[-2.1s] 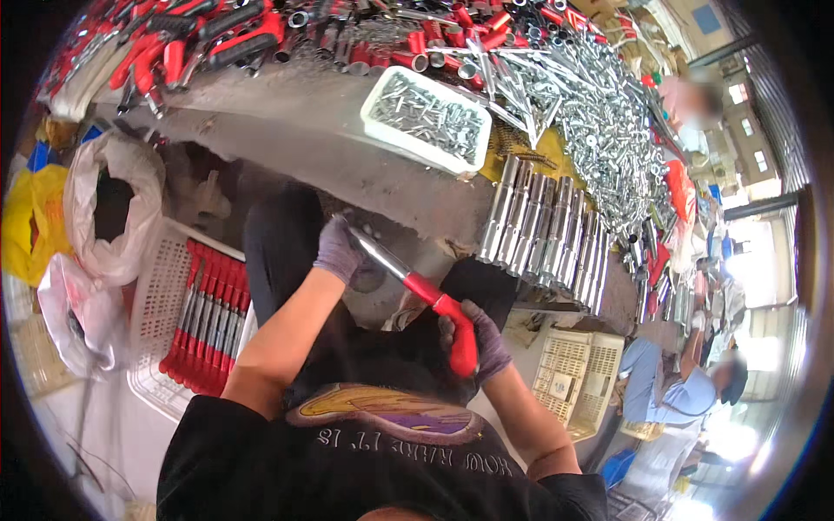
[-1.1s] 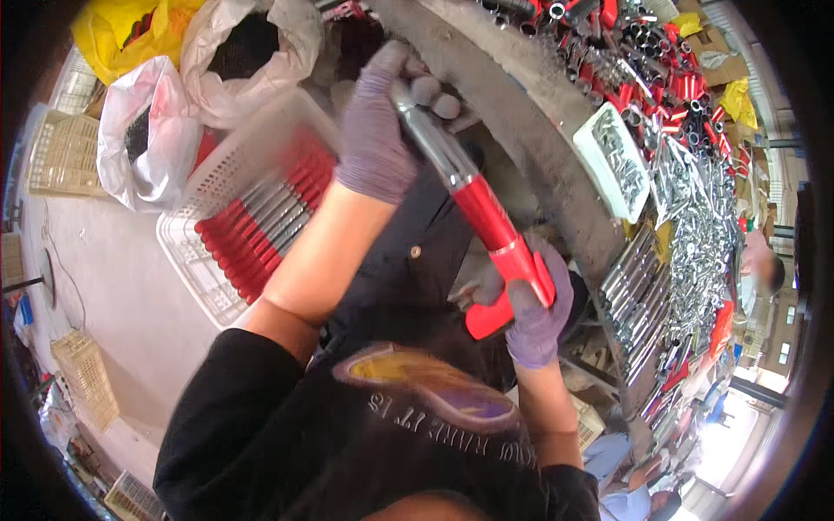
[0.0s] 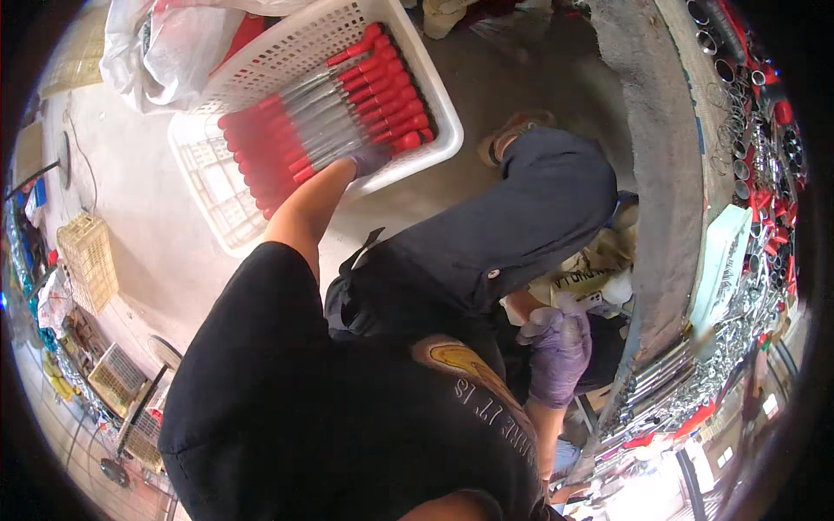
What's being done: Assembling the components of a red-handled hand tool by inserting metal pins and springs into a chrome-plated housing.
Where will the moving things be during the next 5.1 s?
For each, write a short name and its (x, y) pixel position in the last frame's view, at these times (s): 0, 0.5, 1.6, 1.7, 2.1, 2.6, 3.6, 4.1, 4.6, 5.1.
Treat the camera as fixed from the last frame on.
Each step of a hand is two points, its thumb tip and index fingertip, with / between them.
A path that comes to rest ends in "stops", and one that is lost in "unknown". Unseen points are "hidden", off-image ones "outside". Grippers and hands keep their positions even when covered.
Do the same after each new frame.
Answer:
assembled red-handled chrome tool: (365, 158) (388, 137) (394, 168) (394, 168) (394, 168) (394, 168) hidden hidden hidden hidden
chrome tube housing: (671, 373) (671, 373) (590, 356) (599, 348) (691, 285) (695, 302) (684, 323) (678, 351) (683, 332) (687, 314)
red metal sleeve with logo: hidden hidden hidden hidden (756, 255) (755, 374) (745, 416) (736, 387) (751, 386) (744, 393)
left hand: (387, 159)/(389, 151) (425, 126)/(437, 118) (646, 377)/(642, 378) (657, 374)/(647, 372) (732, 348)/(724, 324) (715, 368)/(722, 331) (699, 373)/(713, 348) (692, 387)/(716, 359) (691, 372)/(721, 342) (694, 372)/(715, 335)
right hand: (560, 315)/(557, 298) (625, 381)/(636, 368) (658, 406)/(666, 391) (702, 387)/(707, 373) (744, 284)/(757, 263) (757, 394)/(770, 359) (743, 427)/(758, 410) (726, 400)/(752, 372) (743, 402)/(771, 367) (741, 407)/(761, 387)

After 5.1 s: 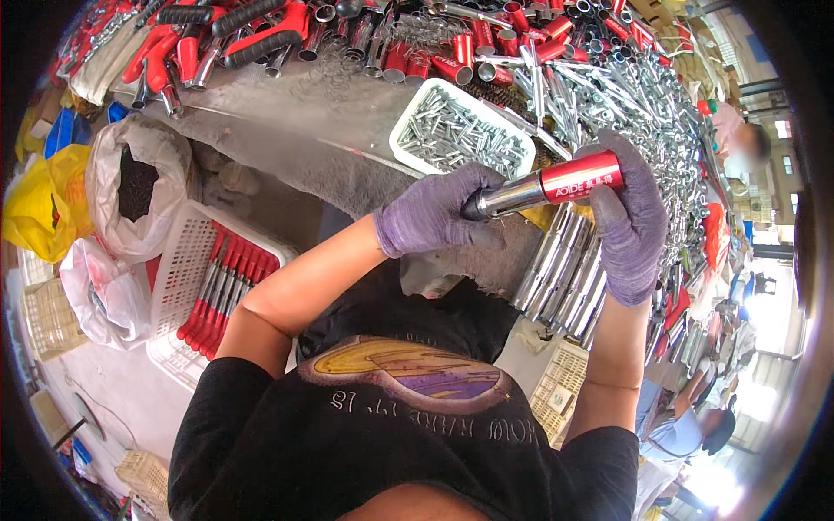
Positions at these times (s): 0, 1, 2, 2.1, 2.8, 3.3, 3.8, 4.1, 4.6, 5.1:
chrome tube housing: (493, 201) (477, 225) (473, 214) (467, 213) (405, 170) (416, 183) (440, 195) (463, 210) (461, 225) (462, 229)
red metal sleeve with logo: (581, 177) (521, 228) (524, 208) (517, 205) (452, 153) (469, 170) (495, 194) (518, 216) (511, 228) (513, 237)
coil spring: hidden hidden hidden hidden (507, 130) (530, 154) (540, 191) hidden hidden hidden
red pistol-grip handle: hidden hidden hidden hidden hidden outside (611, 196) (595, 231) (594, 235) (589, 250)
left hand: (498, 239)/(499, 188) (504, 261)/(503, 218) (500, 236)/(505, 183) (494, 238)/(501, 183) (447, 192)/(437, 140) (446, 211)/(446, 162) (465, 227)/(467, 173) (475, 245)/(486, 195) (480, 242)/(480, 205) (474, 245)/(477, 207)
right hand: (593, 191)/(605, 139) (525, 212)/(542, 207) (632, 197)/(632, 189) (641, 186)/(637, 178) outside outside (620, 252)/(617, 175) (592, 257)/(588, 215) (576, 263)/(584, 212) (572, 267)/(576, 237)

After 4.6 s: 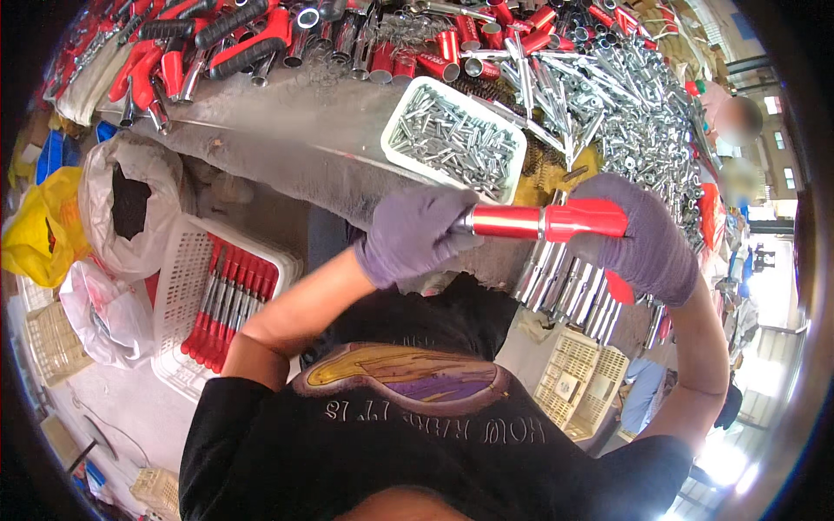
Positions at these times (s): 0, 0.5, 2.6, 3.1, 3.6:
chrome tube housing: (456, 221) (457, 226) (458, 220) (466, 237) (458, 98)
red metal sleeve with logo: (506, 221) (508, 230) (506, 239) (513, 256) (513, 202)
red pistol-grip handle: (589, 223) (585, 238) (564, 281) (574, 289) (555, 288)
left hand: (476, 237)/(473, 201) (471, 240)/(470, 203) (449, 233)/(467, 204) (470, 245)/(498, 215) (453, 112)/(433, 66)
right hand: (573, 252)/(577, 201) (569, 255)/(571, 225) (567, 294)/(561, 270) (575, 288)/(591, 258) (546, 295)/(565, 257)

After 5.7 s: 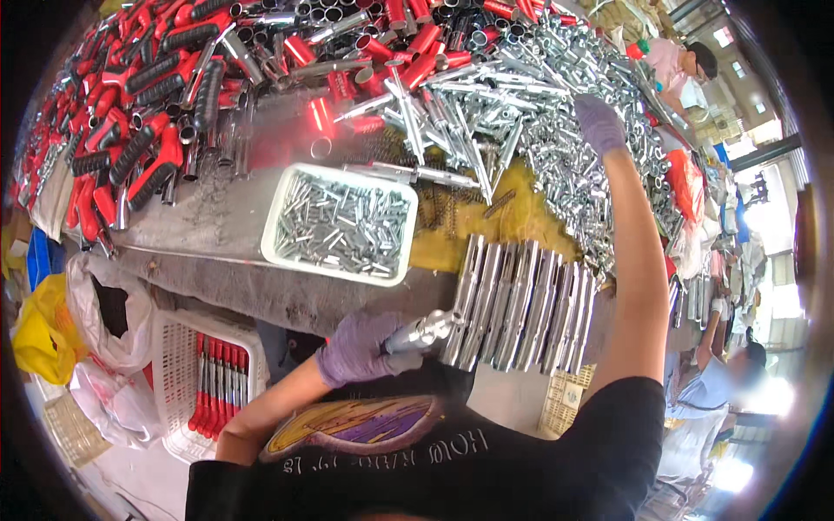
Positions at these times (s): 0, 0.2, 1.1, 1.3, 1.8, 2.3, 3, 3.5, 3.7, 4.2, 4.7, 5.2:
chrome tube housing: (417, 336) (411, 334) (420, 308) (400, 328) (401, 332) (400, 337) (316, 363) (377, 351) (363, 345) stops
red metal sleeve with logo: hidden hidden hidden hidden hidden hidden (355, 401) (393, 359) (385, 355) (383, 353) (380, 350) hidden
red pistol-grip handle: hidden hidden (335, 369) (321, 366) (314, 338) (309, 335) (373, 419) (408, 367) (401, 361) (396, 354) (396, 357) (387, 352)
chrome nozzle cap: hidden hidden (481, 294) (427, 327) (436, 326) (432, 340) (273, 325) (361, 341) (340, 332) (351, 336) stops
left hand: (417, 366)/(411, 334) (414, 363)/(411, 330) (425, 340)/(423, 320) (425, 347)/(417, 331) (425, 355)/(419, 331) (422, 364)/(420, 330) (323, 354)/(329, 347) (393, 349)/(401, 354) (388, 347)/(397, 352) (385, 347)/(395, 345) (384, 345)/(393, 350) (373, 341)/(382, 345)
right hand: (564, 120)/(560, 103) (573, 76)/(565, 62) (483, 291)/(461, 268) (447, 335)/(437, 302) (458, 338)/(447, 297) (429, 373)/(438, 330) (399, 419)/(395, 376) (392, 383)/(397, 357) (393, 379)/(394, 353) (379, 372)/(384, 346) (379, 375)/(383, 348) (372, 369)/(377, 343)

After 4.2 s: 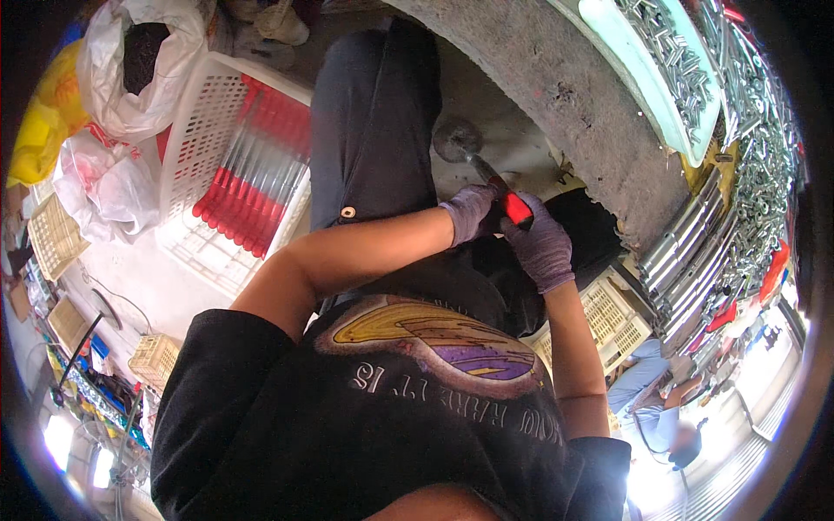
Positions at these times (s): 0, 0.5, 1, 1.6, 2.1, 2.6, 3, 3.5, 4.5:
chrome tube housing: (490, 178) (486, 175) (487, 173) hidden hidden hidden (479, 183) (304, 187) hidden
red metal sleeve with logo: (504, 200) (501, 195) hidden hidden hidden hidden (509, 237) (386, 226) hidden
red pistol-grip handle: (517, 210) (515, 213) (513, 203) hidden hidden hidden (530, 308) (453, 298) hidden
chrome nozzle cap: (476, 160) (471, 156) (473, 158) hidden hidden hidden (450, 136) (236, 163) hidden
left hand: (499, 192)/(509, 196) (499, 190)/(502, 200) (496, 180)/(500, 189) (530, 239)/(538, 218) (510, 229)/(501, 218) (483, 141)/(487, 144) (436, 72)/(441, 89) (241, 157)/(222, 126) (317, 148)/(315, 140)
right hand: (503, 223)/(520, 195) (501, 227)/(520, 197) (498, 216)/(515, 188) (470, 169)/(488, 171) (451, 187)/(462, 197) (486, 221)/(491, 201) (555, 281)/(527, 272) (457, 261)/(428, 260) (455, 271)/(448, 239)

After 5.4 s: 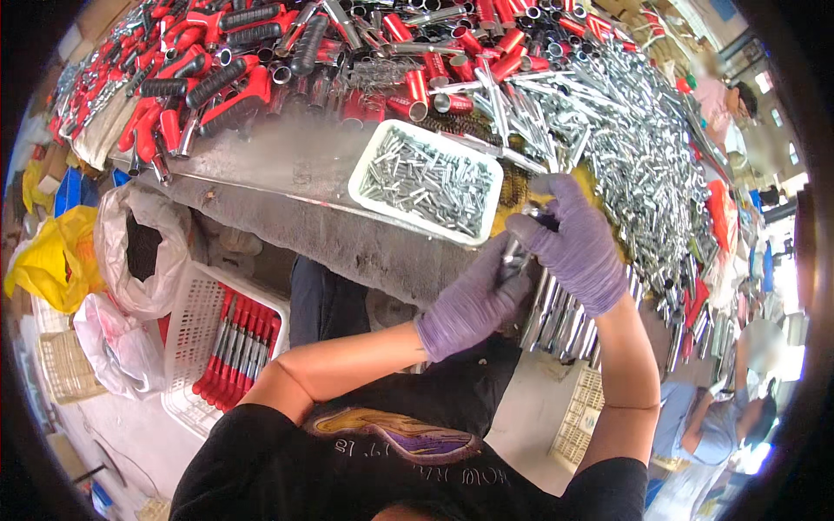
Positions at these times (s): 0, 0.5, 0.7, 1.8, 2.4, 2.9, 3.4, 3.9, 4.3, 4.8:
chrome tube housing: (512, 255) (421, 240) (416, 239) (413, 239) (401, 220) (418, 222) (412, 226) (406, 239) (409, 234) (415, 231)
red metal sleeve with logo: (452, 104) (452, 104) (481, 114) (456, 227) (447, 201) (462, 204) (450, 199) (449, 222) (449, 215) (456, 215)
coil spring: hidden hidden hidden hidden (539, 180) (481, 183) (425, 156) (417, 168) (495, 183) (501, 185)
left hand: (517, 283)/(506, 235) (418, 216)/(432, 229) (410, 210)/(428, 230) (455, 258)/(450, 203) (432, 238)/(428, 199) (438, 248)/(440, 194) (428, 249)/(428, 193) (416, 266)/(426, 205) (419, 265)/(426, 203) (428, 259)/(430, 206)
right hand: (523, 209)/(539, 191) (465, 95)/(460, 67) (461, 131)/(464, 89) (550, 194)/(535, 184) (561, 194)/(552, 182) (517, 189)/(498, 170) (446, 138)/(443, 134) (437, 156)/(437, 145) (385, 7)/(377, 12) outside

